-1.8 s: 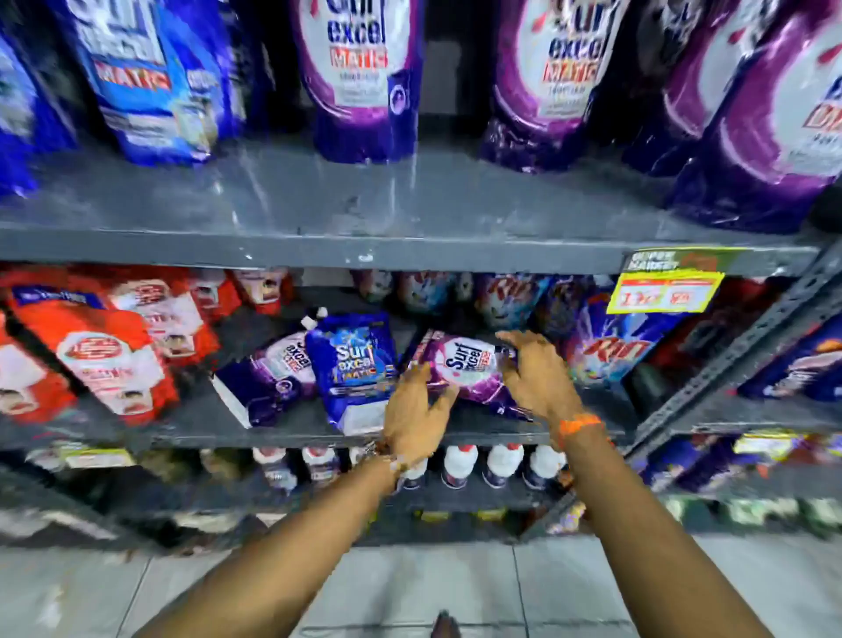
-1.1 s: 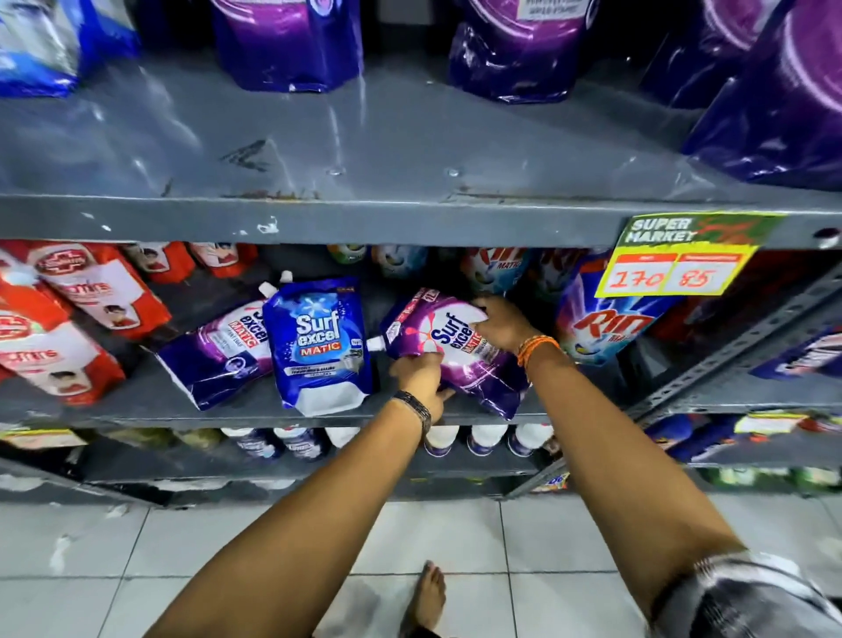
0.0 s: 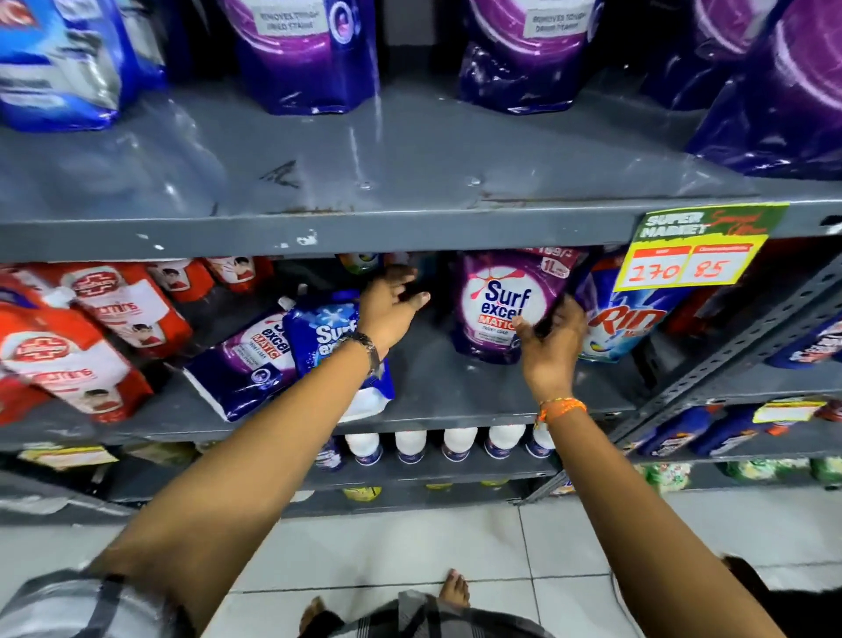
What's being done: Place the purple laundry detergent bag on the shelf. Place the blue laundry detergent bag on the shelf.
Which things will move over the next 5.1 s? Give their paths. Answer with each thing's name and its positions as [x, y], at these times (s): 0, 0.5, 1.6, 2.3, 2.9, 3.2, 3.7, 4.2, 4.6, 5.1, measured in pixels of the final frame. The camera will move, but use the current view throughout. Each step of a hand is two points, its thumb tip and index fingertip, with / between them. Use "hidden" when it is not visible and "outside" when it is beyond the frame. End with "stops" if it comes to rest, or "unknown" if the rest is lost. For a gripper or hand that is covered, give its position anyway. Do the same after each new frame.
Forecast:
purple detergent pouch: [507, 303] [502, 305] [502, 305] [502, 305] [502, 305] [502, 305] [502, 305] [502, 305] [502, 304] [474, 335]
blue detergent pouch: [329, 339] [337, 351] [387, 299] stops
purple detergent pouch: [246, 362] [246, 362] [246, 362] [263, 361] [240, 337] [226, 306] [223, 306] [218, 293] stops
left hand: [422, 299]/[410, 279] [307, 324]/[302, 326] [358, 266]/[347, 264] [247, 348]/[235, 339] [232, 364]/[214, 338] [229, 328]/[200, 299] [231, 335]/[190, 304] [345, 377]/[325, 342] [481, 356]/[447, 309] [457, 394]/[429, 346]
right hand: [511, 324]/[556, 307] [334, 372]/[349, 361] [381, 330]/[421, 298] [281, 360]/[311, 358] [273, 346]/[280, 330] [258, 285]/[268, 279] [268, 306]/[286, 274] [501, 367]/[500, 357] [513, 338]/[536, 300] [483, 363]/[498, 327]

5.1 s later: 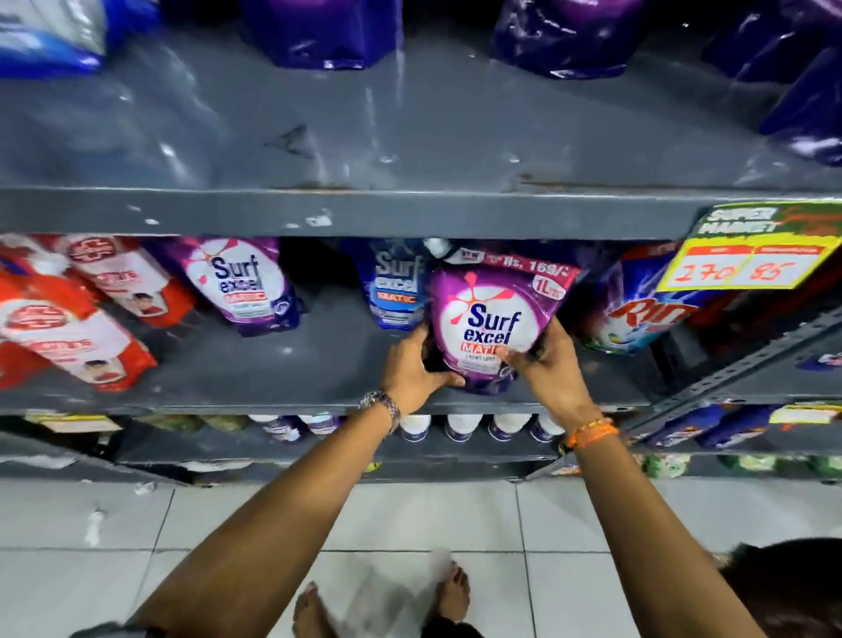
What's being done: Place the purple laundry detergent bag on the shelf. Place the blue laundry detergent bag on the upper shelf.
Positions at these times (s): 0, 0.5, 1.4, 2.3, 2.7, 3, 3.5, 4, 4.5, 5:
purple detergent pouch: [491, 322] [261, 324] [211, 326] stops
blue detergent pouch: [396, 280] [396, 280] [396, 280] [397, 293] [368, 381] [247, 423] hidden outside outside outside
left hand: [468, 382]/[441, 330] [270, 394]/[243, 351] [232, 404]/[180, 375] [398, 341]/[368, 280] [372, 443]/[339, 359] [276, 508]/[234, 376] outside outside outside [194, 400]/[145, 342]
right hand: [497, 352]/[515, 315] [288, 354]/[294, 309] [362, 349]/[380, 320] [426, 304]/[432, 287] [402, 390]/[404, 373] [322, 431]/[323, 402] outside outside outside [252, 329]/[261, 309]

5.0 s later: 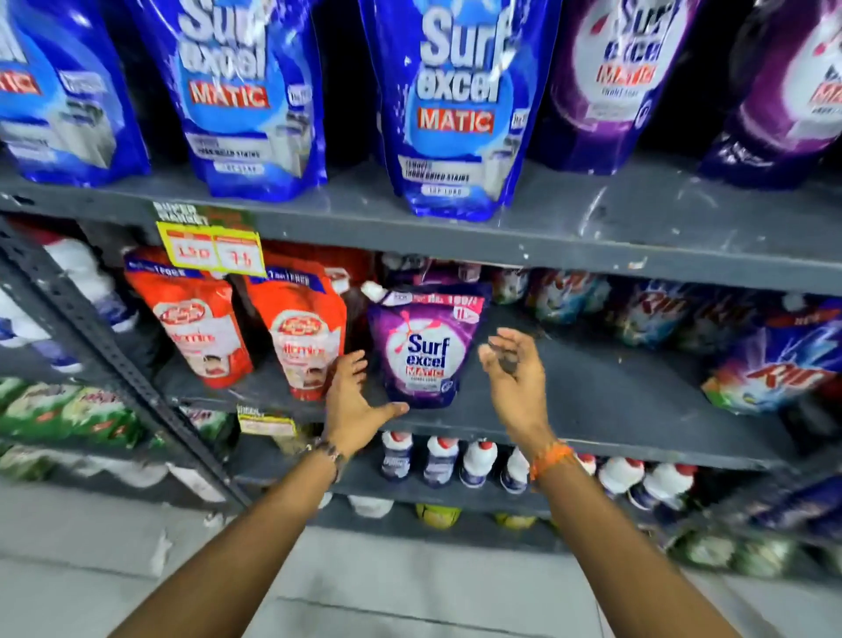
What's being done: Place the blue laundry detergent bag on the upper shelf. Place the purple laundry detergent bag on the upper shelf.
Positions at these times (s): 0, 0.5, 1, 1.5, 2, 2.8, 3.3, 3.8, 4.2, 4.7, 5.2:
purple detergent pouch: [425, 347] [426, 352] [512, 403] [790, 87] [701, 70] [701, 83] stops
purple detergent pouch: [432, 272] [432, 272] [432, 272] [432, 272] [432, 272] [432, 272] [431, 315] [439, 321] [509, 418] outside outside
left hand: [406, 408]/[367, 357] [421, 403]/[387, 374] [499, 490]/[457, 428] [754, 260]/[657, 177] [673, 200]/[593, 135] [499, 365]/[480, 313] [429, 365]/[390, 321] [432, 376]/[392, 328] [518, 477]/[458, 406] outside/[840, 281] outside
right hand: [485, 349]/[493, 335] [463, 355]/[464, 348] [571, 395]/[572, 386] outside [807, 31]/outside [792, 259]/outside [476, 317]/[484, 296] [468, 320]/[465, 312] [546, 409]/[541, 403] outside outside

